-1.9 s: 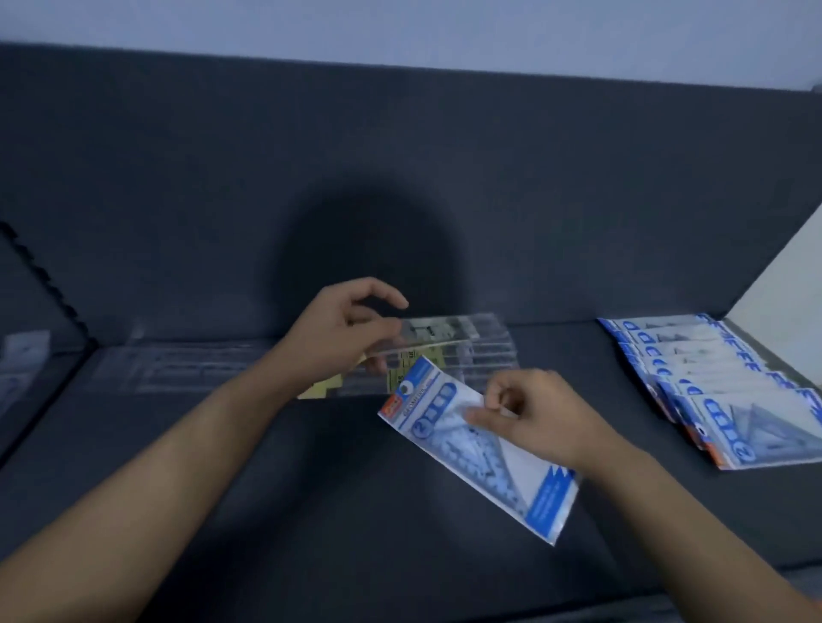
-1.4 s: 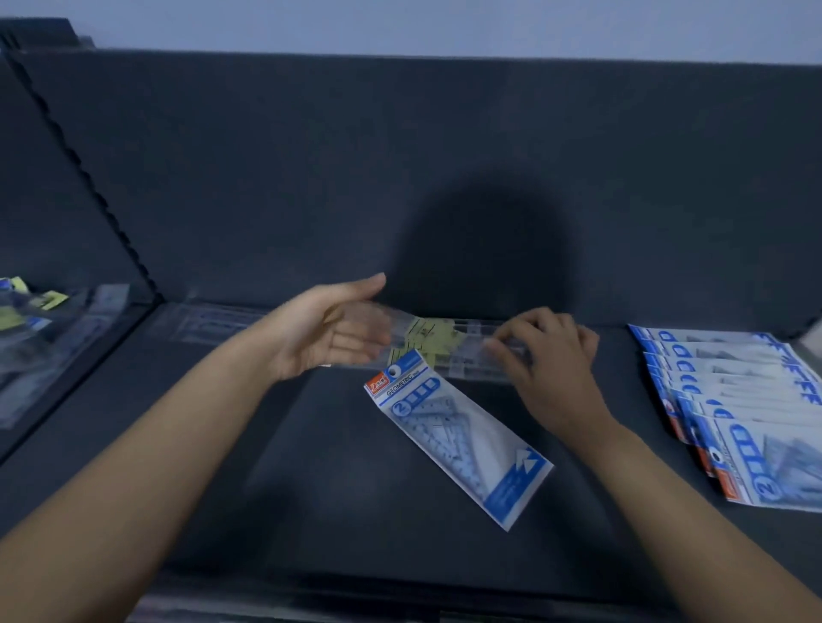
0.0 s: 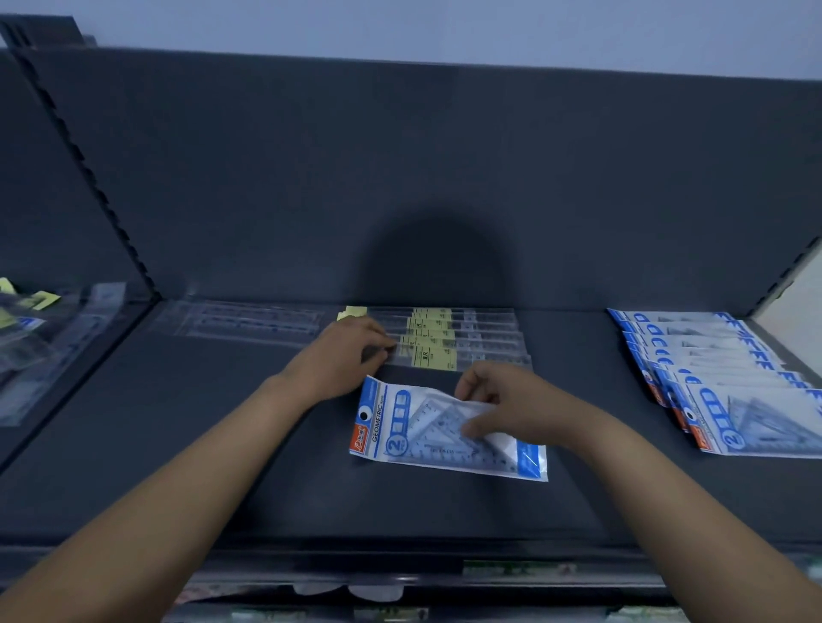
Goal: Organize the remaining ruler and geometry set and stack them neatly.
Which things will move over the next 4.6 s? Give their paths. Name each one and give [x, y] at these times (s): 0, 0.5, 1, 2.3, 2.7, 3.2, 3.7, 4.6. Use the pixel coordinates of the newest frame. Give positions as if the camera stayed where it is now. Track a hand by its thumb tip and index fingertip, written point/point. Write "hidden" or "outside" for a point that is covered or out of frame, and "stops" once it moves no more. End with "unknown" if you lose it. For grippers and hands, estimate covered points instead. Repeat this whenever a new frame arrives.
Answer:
blue and white geometry set packet: [447, 430] [415, 417] [543, 420] hidden hidden hidden hidden hidden
left hand: [385, 349]/[396, 338] [406, 403]/[396, 390] [521, 402]/[513, 391] [500, 530]/[376, 469] outside outside outside outside
right hand: [458, 433]/[457, 402] [431, 414]/[427, 380] [579, 418]/[597, 398] [537, 490]/[503, 420] outside outside outside outside

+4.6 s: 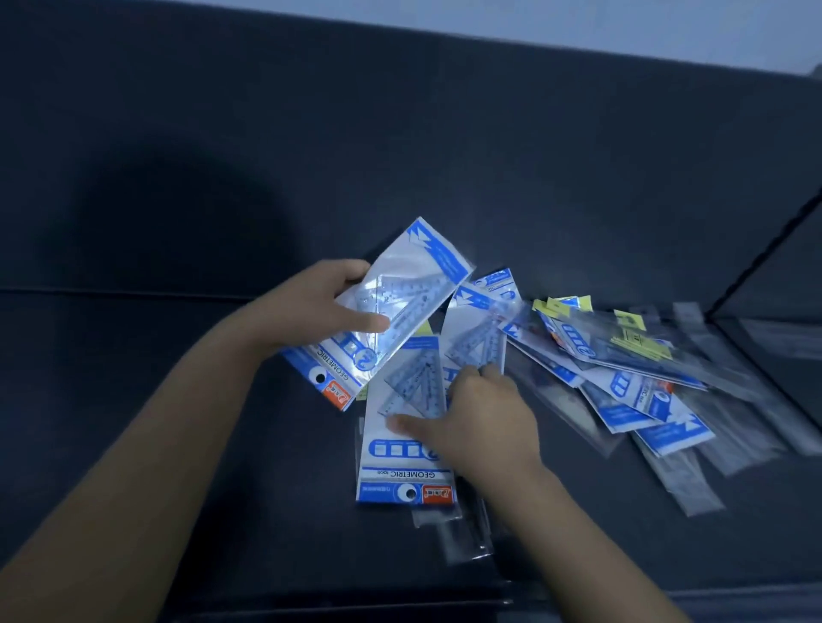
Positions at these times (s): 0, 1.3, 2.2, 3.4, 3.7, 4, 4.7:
blue and white geometry set packet: [379, 312] outside outside outside outside outside hidden
blue and white geometry set packet: [406, 417] outside outside outside outside outside hidden
left hand: [388, 327]/[393, 302] outside outside outside outside outside outside
right hand: [384, 415]/[449, 392] outside outside outside outside outside outside

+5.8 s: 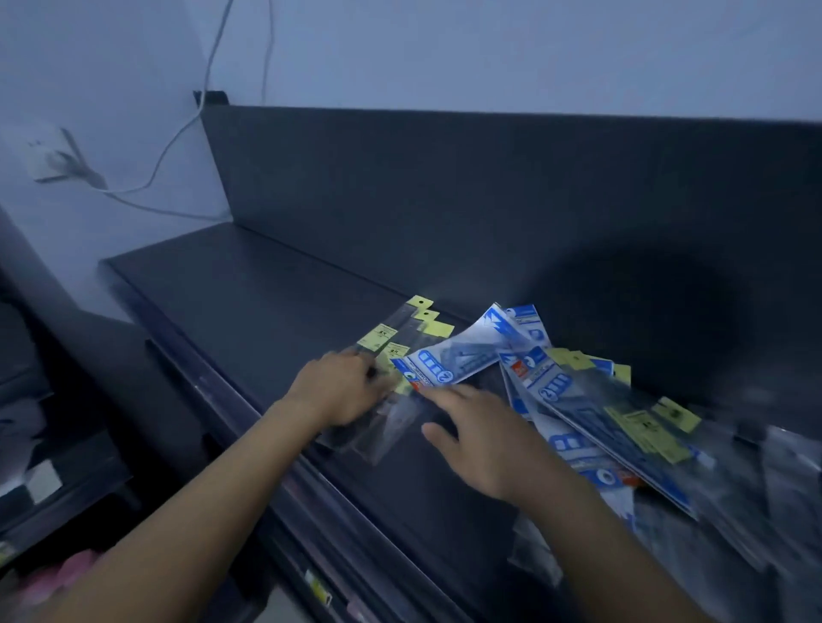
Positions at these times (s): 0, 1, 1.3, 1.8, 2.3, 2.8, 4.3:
clear ruler with yellow label: [372, 344] [337, 337] [337, 291] [320, 285] [359, 293] outside hidden
clear ruler with yellow label: [389, 360] [385, 373] [386, 363] [359, 355] [371, 333] outside hidden
left hand: [393, 376]/[372, 373] [338, 344]/[330, 327] [342, 298]/[346, 304] [324, 290]/[334, 293] [373, 281]/[371, 292] outside outside
right hand: [422, 418]/[416, 376] [386, 356]/[417, 346] [388, 349]/[411, 340] [354, 355]/[368, 337] [378, 315]/[377, 311] outside unknown

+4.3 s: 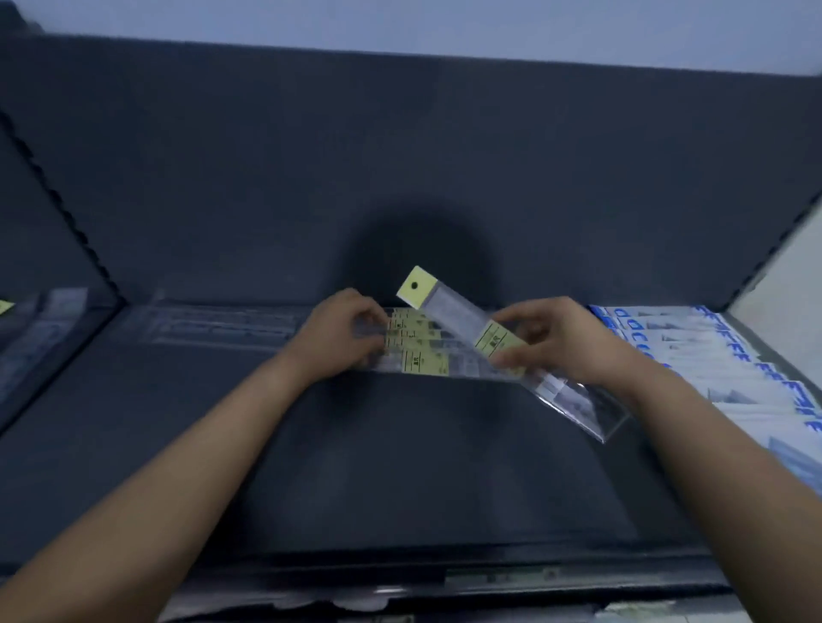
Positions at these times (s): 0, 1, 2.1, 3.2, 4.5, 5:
clear ruler with yellow label: [511, 353] [421, 372] stops
blue and white geometry set packet: outside outside outside outside outside [284, 430]
blue and white geometry set packet: outside outside outside outside [4, 332] [281, 493]
left hand: [381, 336]/[384, 322] [244, 365]/[223, 325] outside outside outside/[20, 331] [267, 448]/[302, 413]
right hand: [488, 364]/[479, 330] [298, 361]/[304, 330] outside outside outside [333, 469]/[371, 435]

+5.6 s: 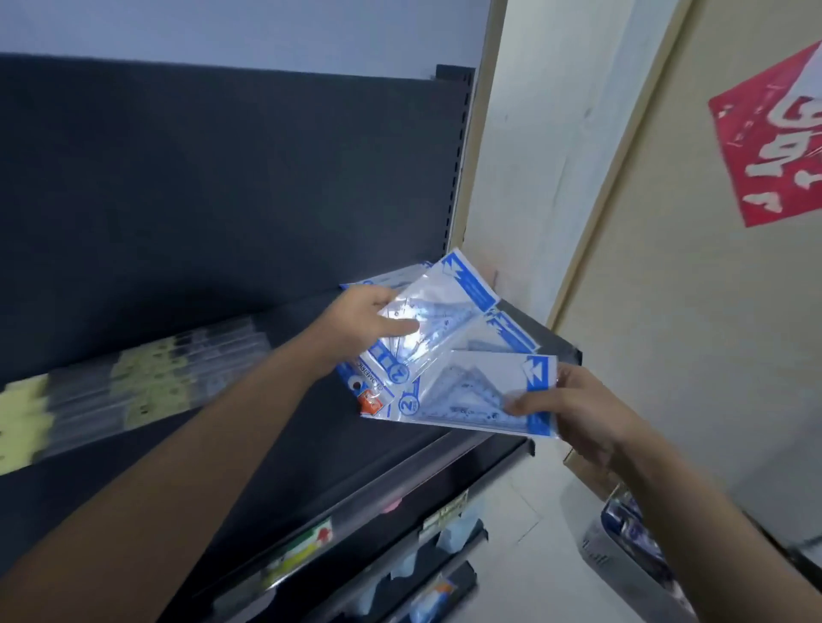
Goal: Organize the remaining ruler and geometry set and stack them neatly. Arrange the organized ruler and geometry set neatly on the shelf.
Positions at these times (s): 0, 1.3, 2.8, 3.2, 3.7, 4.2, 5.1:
blue and white geometry set packet: [417, 328] [467, 328] hidden hidden hidden hidden hidden
blue and white geometry set packet: [462, 389] [454, 297] hidden hidden hidden hidden hidden
left hand: [417, 331]/[417, 322] [438, 293]/[417, 298] unknown
right hand: [506, 414]/[494, 386] [486, 316]/[479, 298] unknown

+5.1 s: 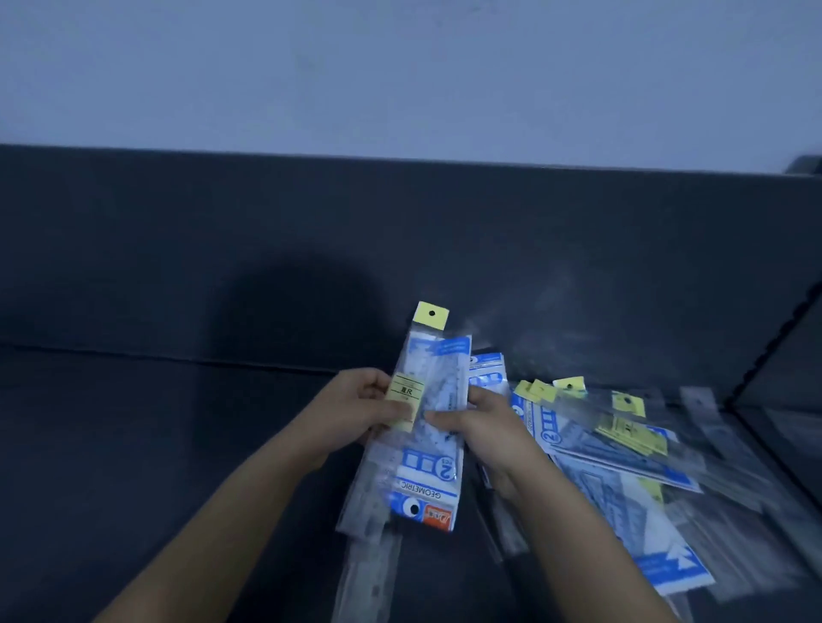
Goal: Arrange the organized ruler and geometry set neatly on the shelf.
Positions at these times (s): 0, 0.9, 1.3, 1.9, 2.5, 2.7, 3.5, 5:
clear ruler with yellow label: [396, 417] outside outside outside outside outside outside outside
blue and white geometry set packet: [433, 430] outside outside outside outside outside outside hidden
left hand: [411, 411]/[406, 401] outside outside outside outside outside outside unknown
right hand: [426, 424]/[423, 406] outside outside outside outside outside outside outside

